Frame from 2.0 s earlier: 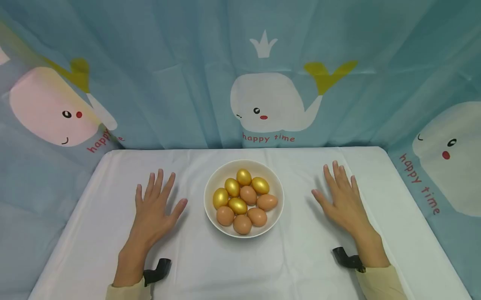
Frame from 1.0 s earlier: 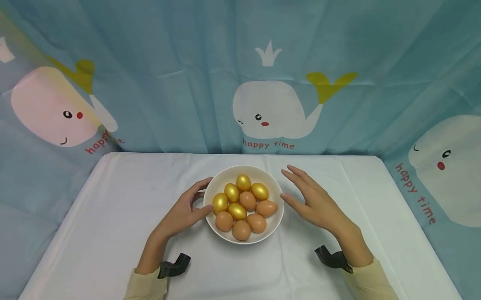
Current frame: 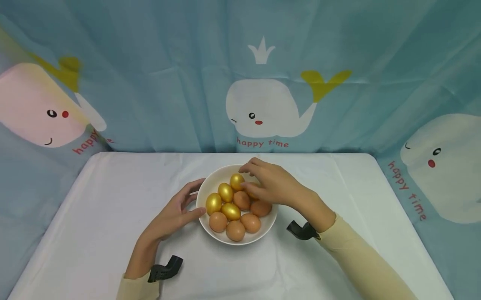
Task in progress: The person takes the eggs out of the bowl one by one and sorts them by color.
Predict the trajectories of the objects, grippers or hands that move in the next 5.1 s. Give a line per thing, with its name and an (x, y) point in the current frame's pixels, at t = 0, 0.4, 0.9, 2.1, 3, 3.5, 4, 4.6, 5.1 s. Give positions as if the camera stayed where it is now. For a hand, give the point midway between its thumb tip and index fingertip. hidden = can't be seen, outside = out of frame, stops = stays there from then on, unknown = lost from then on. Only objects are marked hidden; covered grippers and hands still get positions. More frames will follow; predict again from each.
golden egg: (237, 182) (237, 182) (233, 183) (230, 185) (247, 178) (273, 170) (286, 177) (285, 183) (287, 185)
right hand: (237, 181) (233, 185) (226, 188) (224, 191) (241, 181) (267, 170) (280, 176) (279, 182) (281, 185)

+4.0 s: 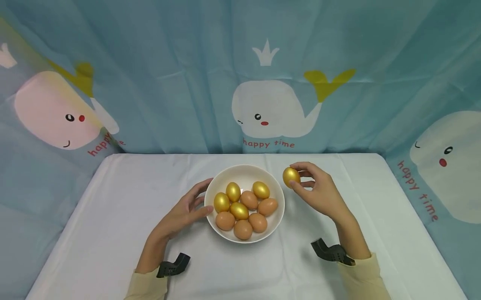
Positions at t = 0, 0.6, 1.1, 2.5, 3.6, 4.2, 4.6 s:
golden egg: (292, 177) (291, 182) (293, 185) (290, 189) stops
right hand: (285, 175) (285, 182) (287, 185) (283, 189) (285, 188) stops

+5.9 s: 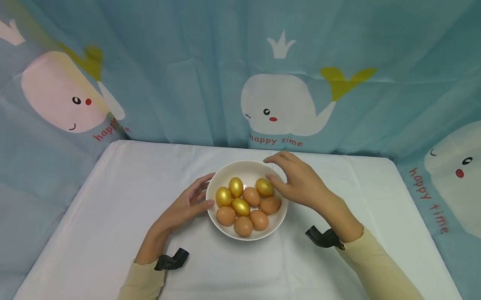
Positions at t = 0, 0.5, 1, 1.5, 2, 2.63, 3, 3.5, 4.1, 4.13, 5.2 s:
golden egg: (236, 187) (236, 187) (236, 187) (236, 187) (231, 186) (230, 187) (233, 184) (240, 180) (256, 179) (257, 179) (300, 177)
right hand: (262, 171) (242, 177) (233, 181) (231, 189) (223, 191) (221, 191) (222, 189) (232, 184) (249, 183) (250, 183) (296, 177)

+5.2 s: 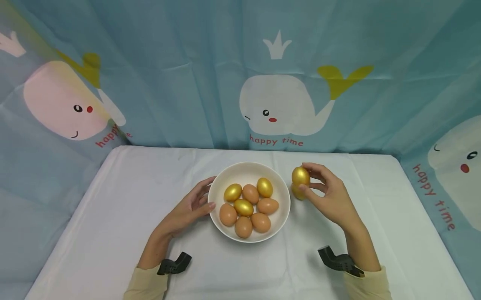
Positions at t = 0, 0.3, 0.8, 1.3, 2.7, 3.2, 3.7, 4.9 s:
golden egg: (301, 177) (309, 177) (315, 179) (317, 182) (314, 187) stops
right hand: (297, 177) (306, 178) (312, 178) (313, 182) (310, 188) (310, 188) (309, 186) (304, 176)

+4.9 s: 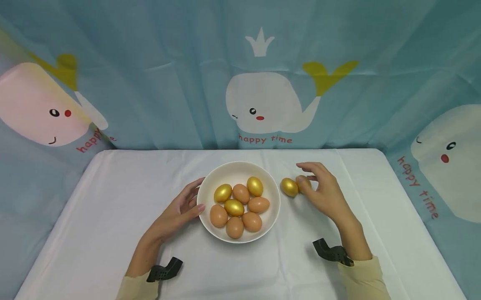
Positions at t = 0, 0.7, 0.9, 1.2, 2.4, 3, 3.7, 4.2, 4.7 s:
golden egg: (222, 193) (222, 193) (222, 193) (222, 193) (219, 195) (218, 195) (217, 194) (222, 183) (238, 179)
right hand: (294, 173) (261, 174) (252, 174) (239, 178) (214, 198) (211, 198) (209, 199) (214, 188) (232, 183)

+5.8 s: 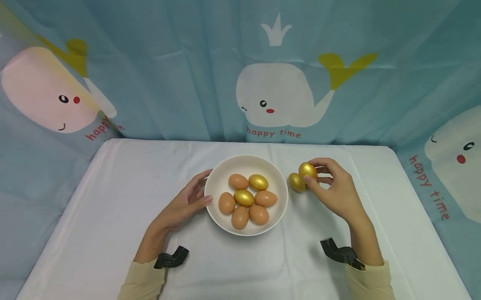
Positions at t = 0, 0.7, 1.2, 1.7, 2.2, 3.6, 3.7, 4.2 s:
golden egg: (307, 172) (325, 172) (329, 174) (328, 179) (328, 180) (324, 178) stops
right hand: (304, 172) (321, 168) (327, 170) (325, 174) (323, 176) (326, 173) (328, 170) (304, 168)

